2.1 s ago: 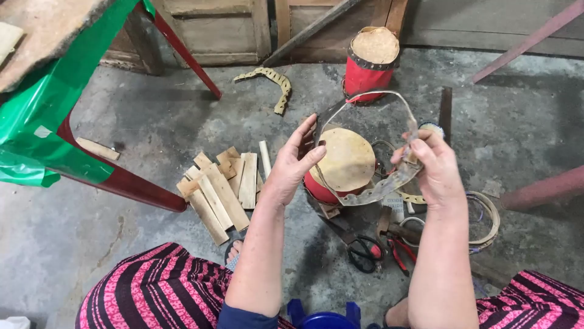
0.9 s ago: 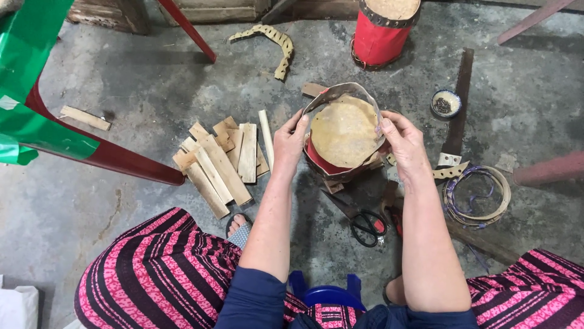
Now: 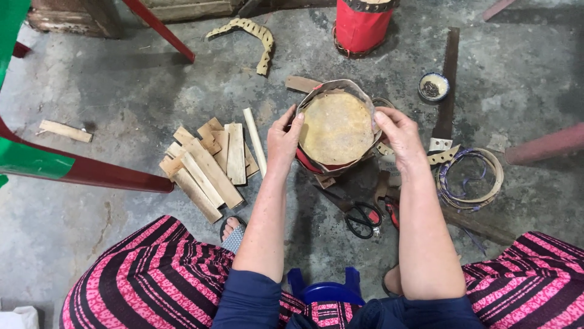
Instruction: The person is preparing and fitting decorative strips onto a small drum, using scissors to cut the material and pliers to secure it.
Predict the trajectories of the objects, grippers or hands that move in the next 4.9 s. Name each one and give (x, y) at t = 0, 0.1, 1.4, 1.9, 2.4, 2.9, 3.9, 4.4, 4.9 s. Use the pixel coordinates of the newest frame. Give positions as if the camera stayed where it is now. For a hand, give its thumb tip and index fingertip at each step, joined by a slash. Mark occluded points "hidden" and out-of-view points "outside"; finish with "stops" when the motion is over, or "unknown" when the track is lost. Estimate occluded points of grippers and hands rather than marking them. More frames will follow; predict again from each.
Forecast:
left hand: (304, 116)/(295, 107) (304, 117)/(295, 107) (300, 115)/(301, 107) (301, 116)/(302, 105) (310, 118)/(304, 102) (316, 103)/(312, 102) (324, 92)/(321, 100) (325, 94)/(320, 100) (300, 118)/(285, 104)
right hand: (376, 114)/(378, 108) (371, 116)/(375, 108) (383, 121)/(377, 114) (380, 121)/(376, 111) (379, 117)/(377, 110) (373, 118)/(372, 114) (372, 116)/(369, 109) (370, 109)/(363, 117) (372, 103)/(362, 106)

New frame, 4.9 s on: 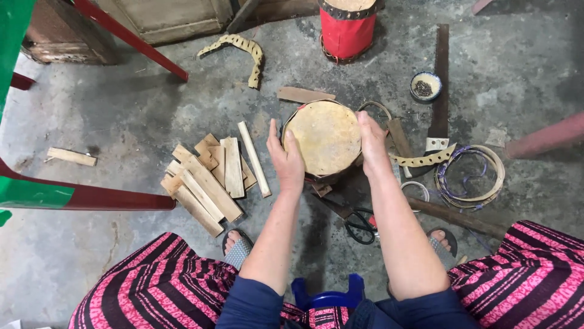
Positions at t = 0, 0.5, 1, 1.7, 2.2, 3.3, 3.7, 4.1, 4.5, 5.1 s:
small red drum with hide heads: (322, 142) (322, 142) (322, 142) (328, 144) (319, 148) (308, 145) (291, 139) (325, 137) (333, 134) (363, 126)
dark perforated leather ring: (323, 143) (323, 139) (326, 140) (331, 143) (320, 147) (308, 145) (253, 98) (361, 188) (362, 204) hidden
left hand: (289, 132)/(273, 119) (292, 137)/(285, 118) (273, 131)/(272, 119) (291, 131)/(293, 122) (263, 158)/(264, 158) (263, 148)/(279, 144) (221, 135)/(243, 127) (222, 124)/(245, 131) (250, 131)/(235, 103) (300, 131)/(299, 101)
right hand: (358, 112)/(351, 114) (359, 123)/(359, 112) (371, 113)/(371, 104) (375, 114)/(370, 109) (385, 110)/(371, 105) (352, 115)/(340, 110) (384, 122)/(362, 110) (400, 114)/(380, 114) (398, 112)/(380, 112) (393, 115)/(381, 117)

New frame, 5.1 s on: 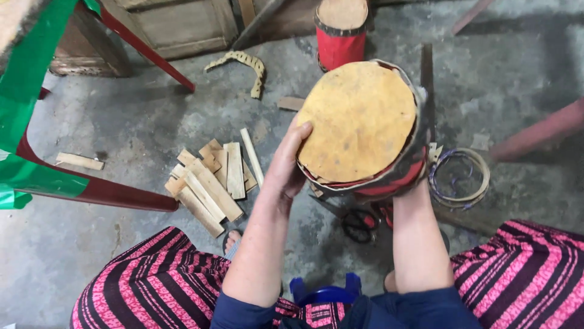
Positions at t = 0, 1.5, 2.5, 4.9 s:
small red drum with hide heads: (361, 128) (309, 141) (307, 131) (310, 130)
left hand: (307, 127)/(305, 104) (288, 137)/(277, 121) (296, 132)/(272, 115) unknown
right hand: (388, 121)/(378, 124) (351, 133)/(340, 137) (335, 115)/(335, 99) (335, 182)/(338, 177)

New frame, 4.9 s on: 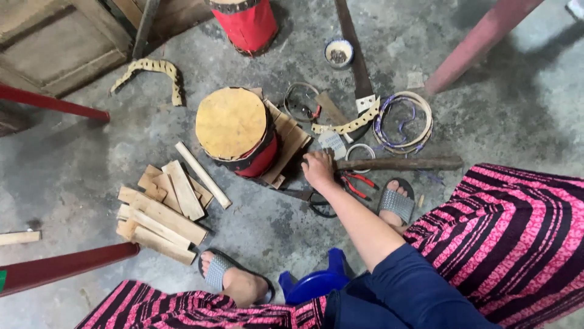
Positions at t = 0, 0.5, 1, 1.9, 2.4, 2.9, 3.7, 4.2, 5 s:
perforated hide strip: (349, 126) (364, 125) (346, 133) (229, 109) (207, 113) (179, 107) (212, 113) (211, 116) (229, 124)
right hand: (302, 163)/(303, 157) (346, 140)/(347, 129) (358, 130)/(361, 125) (302, 84)/(287, 76) (270, 89)/(259, 81) (278, 85)/(258, 70) (271, 112)/(275, 90) (286, 95)/(294, 103) (307, 122)/(298, 92)

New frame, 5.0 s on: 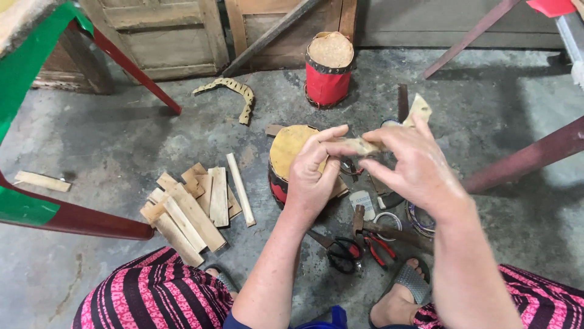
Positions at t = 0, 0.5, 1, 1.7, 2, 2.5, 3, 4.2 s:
perforated hide strip: (379, 140) (456, 142) (379, 143) (383, 141) (378, 139) (371, 142) (364, 134) (380, 140)
left hand: (335, 163)/(350, 152) (350, 155)/(350, 135) (370, 140)/(354, 134) (342, 133)/(342, 135) (359, 139)/(350, 133) (366, 141)/(357, 140) (361, 143)/(359, 141) (358, 146)/(365, 148)
right hand: (366, 165)/(368, 142) (411, 139)/(410, 120) (374, 150)/(371, 140) (383, 149)/(379, 140) (384, 149)/(379, 141) (374, 147)/(371, 144) (377, 138)/(379, 140) (394, 136)/(396, 134)

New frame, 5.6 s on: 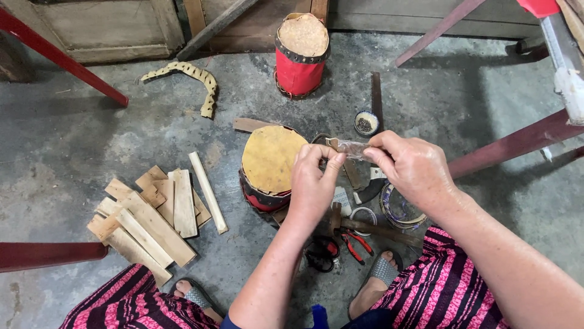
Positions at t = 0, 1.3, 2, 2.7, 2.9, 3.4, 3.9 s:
perforated hide strip: (356, 150) (367, 154) (362, 176) (360, 164) (360, 134) (258, 135) (257, 106)
left hand: (343, 155)/(335, 162) (354, 163)/(356, 164) (351, 162)/(348, 191) (347, 160)/(355, 185) (334, 158)/(344, 173) (263, 147)/(276, 130) (279, 149)/(289, 134)
right hand: (372, 150)/(374, 146) (363, 167)/(382, 170) (373, 169)/(385, 190) (379, 156)/(398, 182) (376, 154)/(394, 161) (377, 202)/(382, 200) (315, 247)/(314, 238)

